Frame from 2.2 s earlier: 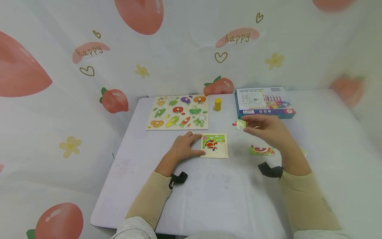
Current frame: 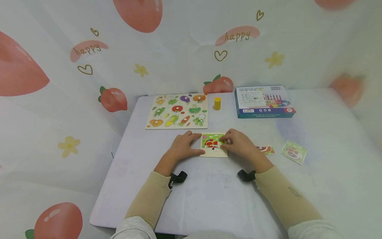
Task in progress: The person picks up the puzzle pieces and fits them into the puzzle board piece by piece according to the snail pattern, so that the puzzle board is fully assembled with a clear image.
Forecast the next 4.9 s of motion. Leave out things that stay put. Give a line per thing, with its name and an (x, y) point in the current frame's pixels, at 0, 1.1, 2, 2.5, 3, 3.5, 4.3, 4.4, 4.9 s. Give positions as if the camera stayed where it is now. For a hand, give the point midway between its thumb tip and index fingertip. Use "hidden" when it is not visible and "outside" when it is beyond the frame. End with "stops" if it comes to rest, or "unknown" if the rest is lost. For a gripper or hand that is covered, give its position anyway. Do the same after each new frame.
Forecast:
right hand: (219, 145) (221, 139) (244, 132) (259, 134) (265, 141) (263, 146) (252, 151) (252, 152) (255, 146)

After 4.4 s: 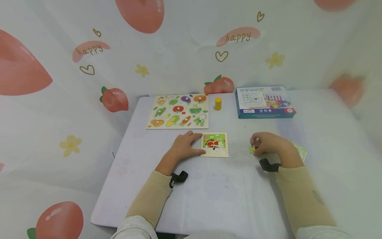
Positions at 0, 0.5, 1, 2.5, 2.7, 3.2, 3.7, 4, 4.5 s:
green corner puzzle piece with shell edge: (253, 149) (255, 143) (265, 134) (237, 122) (228, 125) (213, 134) (208, 143) (207, 147) (207, 150)
right hand: (252, 152) (256, 146) (264, 137) (238, 124) (227, 127) (212, 135) (206, 145) (204, 149) (205, 153)

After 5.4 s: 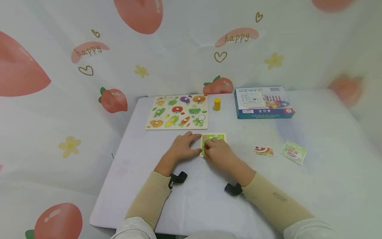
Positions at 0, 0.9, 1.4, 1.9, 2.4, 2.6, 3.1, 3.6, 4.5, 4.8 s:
red and purple shell puzzle piece: (261, 151) (261, 151) (261, 151) (261, 151) (261, 151) (261, 151) (261, 151) (261, 151) (262, 144) (267, 136)
right hand: (204, 156) (212, 140) (232, 129) (260, 121) (280, 120) (279, 126) (272, 140) (262, 153) (264, 150) (269, 142)

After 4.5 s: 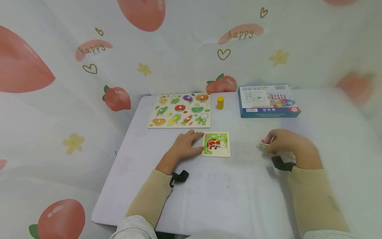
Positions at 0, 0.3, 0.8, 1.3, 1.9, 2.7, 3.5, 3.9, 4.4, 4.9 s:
red and purple shell puzzle piece: (266, 143) (271, 135) (279, 128) (280, 126) (260, 123) (230, 129) (217, 145) (215, 149) stops
right hand: (268, 149) (273, 141) (282, 131) (285, 128) (267, 129) (234, 132) (218, 150) (215, 155) stops

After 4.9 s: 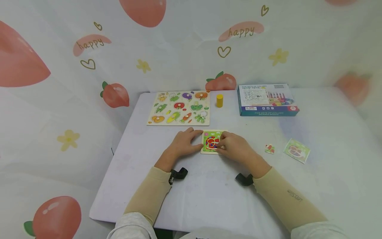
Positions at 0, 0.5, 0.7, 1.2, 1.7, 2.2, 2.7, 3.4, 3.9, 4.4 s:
right hand: (215, 151) (215, 146) (216, 143) (224, 136) (238, 130) (255, 125) (273, 127) (275, 135) (269, 149) (267, 151)

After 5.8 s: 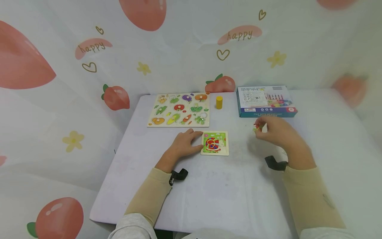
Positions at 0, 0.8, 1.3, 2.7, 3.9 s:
green and orange corner puzzle piece: (257, 128) (249, 138) (248, 137) (224, 144) (222, 147)
right hand: (255, 131) (248, 140) (247, 139) (222, 148) (223, 153)

